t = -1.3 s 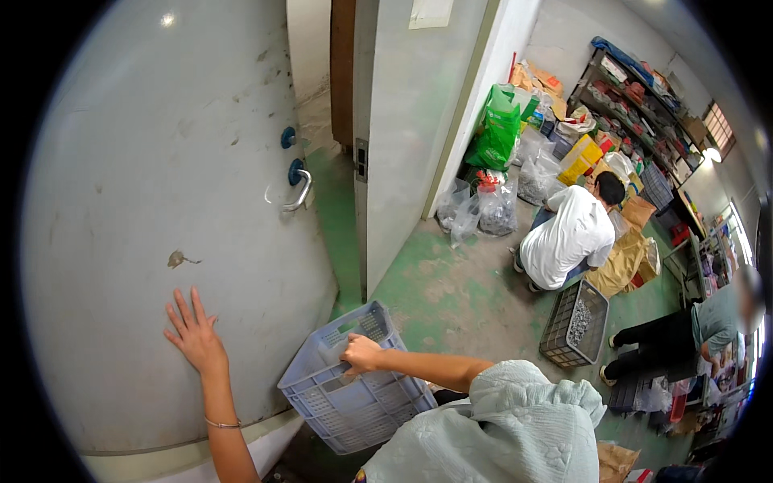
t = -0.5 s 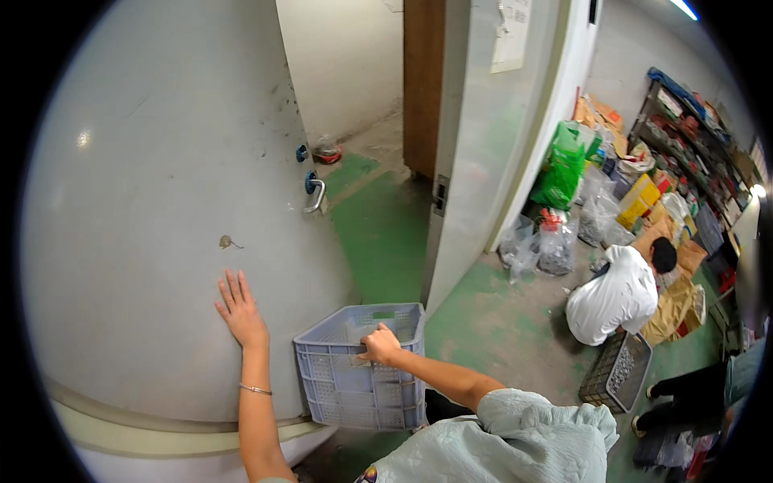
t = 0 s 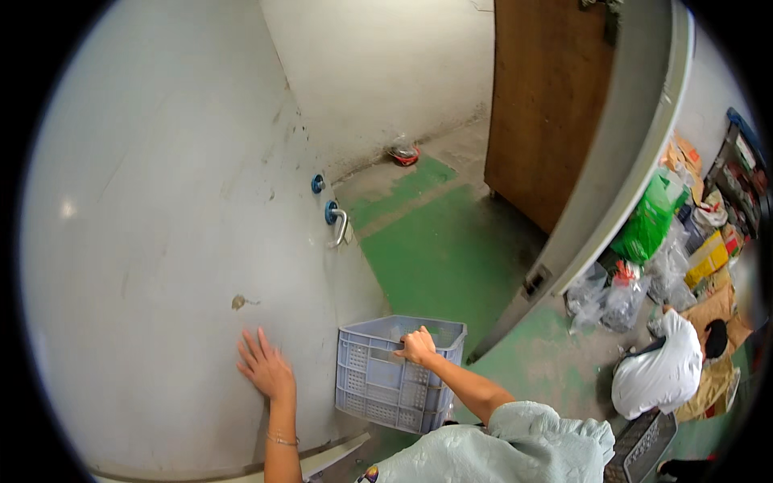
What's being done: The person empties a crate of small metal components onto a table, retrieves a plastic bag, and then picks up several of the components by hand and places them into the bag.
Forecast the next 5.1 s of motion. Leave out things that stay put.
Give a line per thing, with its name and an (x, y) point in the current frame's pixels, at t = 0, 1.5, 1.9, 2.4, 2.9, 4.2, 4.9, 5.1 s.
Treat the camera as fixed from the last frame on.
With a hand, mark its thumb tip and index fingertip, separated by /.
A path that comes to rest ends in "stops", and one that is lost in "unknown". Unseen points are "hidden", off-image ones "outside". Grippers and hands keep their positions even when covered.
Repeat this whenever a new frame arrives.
grey metal door with lever handle: (205, 242) outside outside outside (392, 421) stops
empty blue-grey plastic crate: (396, 372) (364, 302) (276, 334) (207, 384) (206, 435) outside outside outside
left hand: (274, 351)/(257, 327) (311, 432)/(305, 433) (315, 444)/(313, 448) (317, 450)/(322, 452) (323, 434)/(326, 432) (246, 468)/(249, 465) (211, 389)/(213, 388) (215, 371)/(216, 372)
right hand: (395, 354)/(405, 343) (379, 285)/(387, 277) (286, 305)/(289, 297) (209, 361)/(208, 352) (205, 425)/(201, 418) outside outside (252, 482)/(251, 482)

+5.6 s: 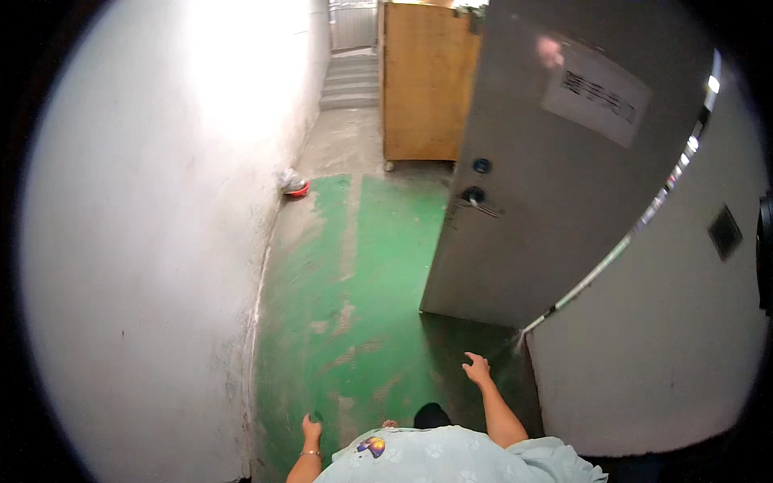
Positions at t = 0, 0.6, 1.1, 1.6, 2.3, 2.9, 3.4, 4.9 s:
grey metal door with lever handle: (556, 187) (556, 187) (565, 235) (567, 248) (587, 307) (587, 307) (587, 307) (451, 222)
left hand: (316, 421)/(310, 412) (297, 336)/(300, 335) (305, 240)/(306, 240) (428, 182)/(432, 184) (499, 212)/(501, 216) (560, 223)/(563, 227) (540, 204)/(539, 206) (440, 165)/(438, 168)
right hand: (461, 365)/(465, 354) (426, 248)/(420, 246) (426, 245)/(429, 248) (422, 256)/(421, 260) (473, 262)/(470, 265) (514, 276)/(511, 279) (611, 262)/(607, 266) (591, 227)/(590, 230)

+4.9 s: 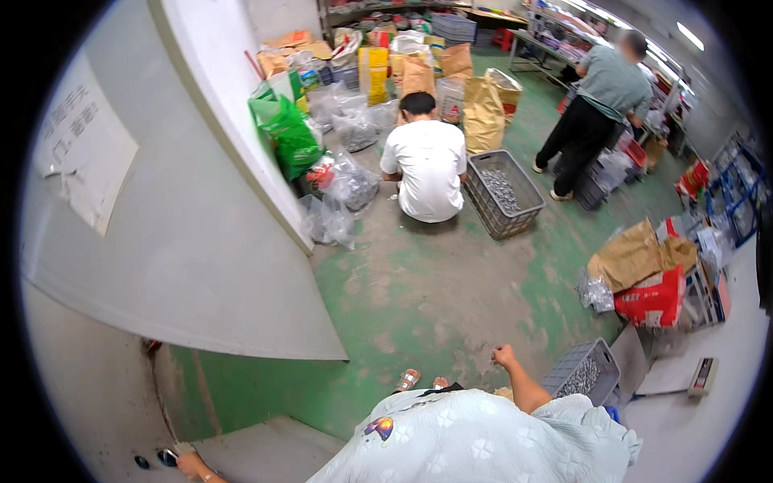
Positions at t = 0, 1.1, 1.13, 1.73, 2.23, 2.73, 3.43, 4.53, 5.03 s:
grey metal door with lever handle: (248, 456) (227, 428) (228, 428) (235, 413) (300, 390) hidden hidden hidden hidden
left hand: (181, 456)/(182, 459) (221, 414)/(203, 415) (223, 413)/(205, 414) (245, 402)/(224, 399) (354, 378)/(343, 373) (478, 262)/(474, 260) (536, 279)/(531, 278) (590, 204)/(591, 207) (606, 188)/(605, 190)
right hand: (492, 352)/(492, 353) (491, 377)/(490, 380) (491, 377)/(490, 380) (502, 371)/(500, 371) (525, 370)/(520, 372) (561, 362)/(560, 362) (623, 337)/(620, 336) (645, 248)/(641, 249) (656, 202)/(652, 203)

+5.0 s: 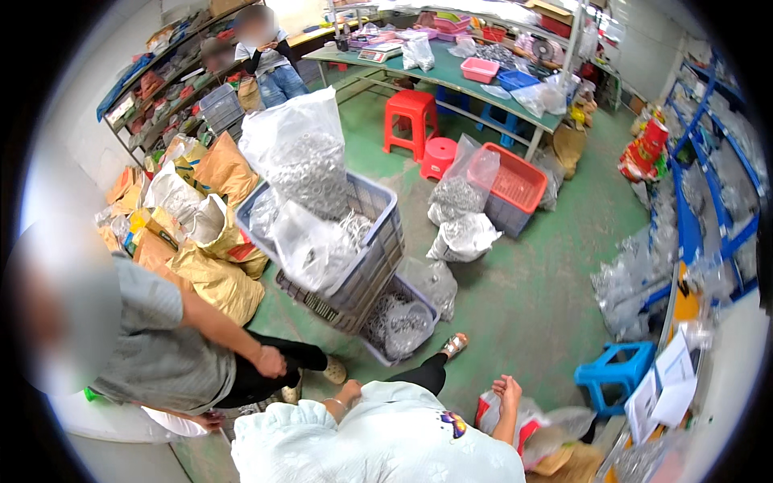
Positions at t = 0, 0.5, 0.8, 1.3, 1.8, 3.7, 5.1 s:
left hand: (363, 386)/(363, 390) (480, 267)/(478, 267) (513, 247)/(512, 252) (551, 213)/(550, 217) (610, 160)/(609, 163) (599, 99)/(599, 101) (578, 64)/(576, 64)
right hand: (512, 378)/(502, 378) (573, 360)/(570, 361) (608, 315)/(604, 317) (633, 226)/(631, 229) (647, 229)/(647, 231) (627, 119)/(627, 120) (584, 60)/(585, 58)

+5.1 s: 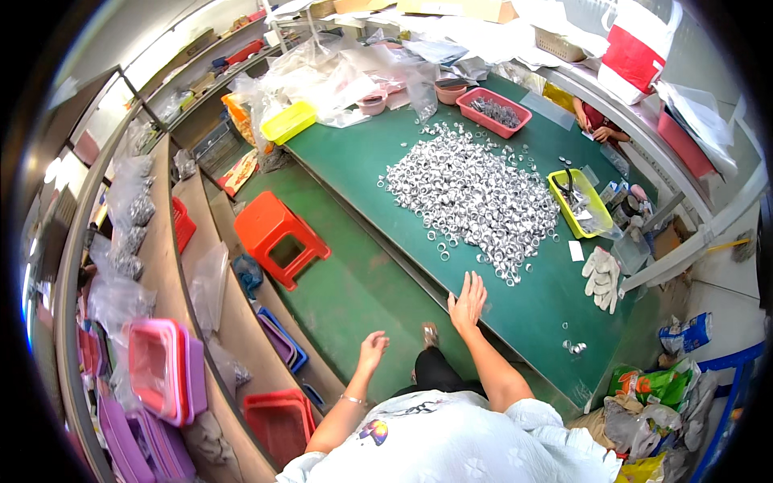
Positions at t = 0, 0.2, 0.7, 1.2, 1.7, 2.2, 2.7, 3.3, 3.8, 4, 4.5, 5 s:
small handful of metal rings: hidden hidden (489, 201) (448, 181) (413, 198) (391, 210) (387, 215) (378, 212) (367, 195) (373, 186) (399, 163) (404, 165)
left hand: (383, 340)/(383, 332) (405, 290)/(404, 280) (425, 256)/(428, 244) (443, 181)/(452, 181) (415, 198)/(418, 196) (394, 213)/(397, 208) (389, 219)/(392, 212) (381, 213)/(381, 209) (368, 199)/(368, 191) (372, 189)/(373, 181) (399, 167)/(402, 159) (401, 169)/(408, 160)
right hand: (452, 295)/(469, 274) (452, 253)/(470, 237) (479, 204)/(481, 200) (450, 188)/(451, 180) (440, 261)/(462, 247) (450, 256)/(472, 243) (466, 258)/(478, 236) (479, 252)/(487, 229) (455, 201)/(468, 189) (442, 196)/(456, 183) (430, 212)/(443, 198) (493, 176)/(504, 163)

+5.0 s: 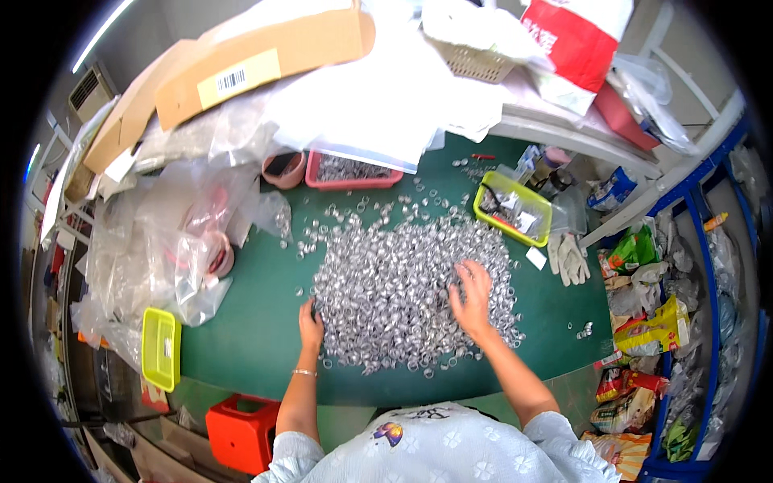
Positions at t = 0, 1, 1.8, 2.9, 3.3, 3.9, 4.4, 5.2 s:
large clear plastic bag: (368, 109) (368, 109) (365, 101) (375, 145) (380, 148) (378, 111) (309, 178) (258, 308)
flat white pack of small plastic bags: hidden hidden hidden hidden (404, 323) (387, 301) (391, 296) (396, 9)
left hand: (316, 314)/(313, 299) (329, 354)/(320, 344) (382, 109)/(381, 105) (333, 185)/(313, 159) (333, 196)/(327, 174) (363, 137)/(378, 109) (228, 190)/(214, 170) (205, 345)/(206, 335)
right hand: (455, 289)/(460, 268) (396, 104)/(395, 86) (415, 106)/(420, 87) (339, 202)/(316, 194) (411, 195)/(437, 157) (397, 305)/(412, 263) (398, 289)/(402, 276) outside

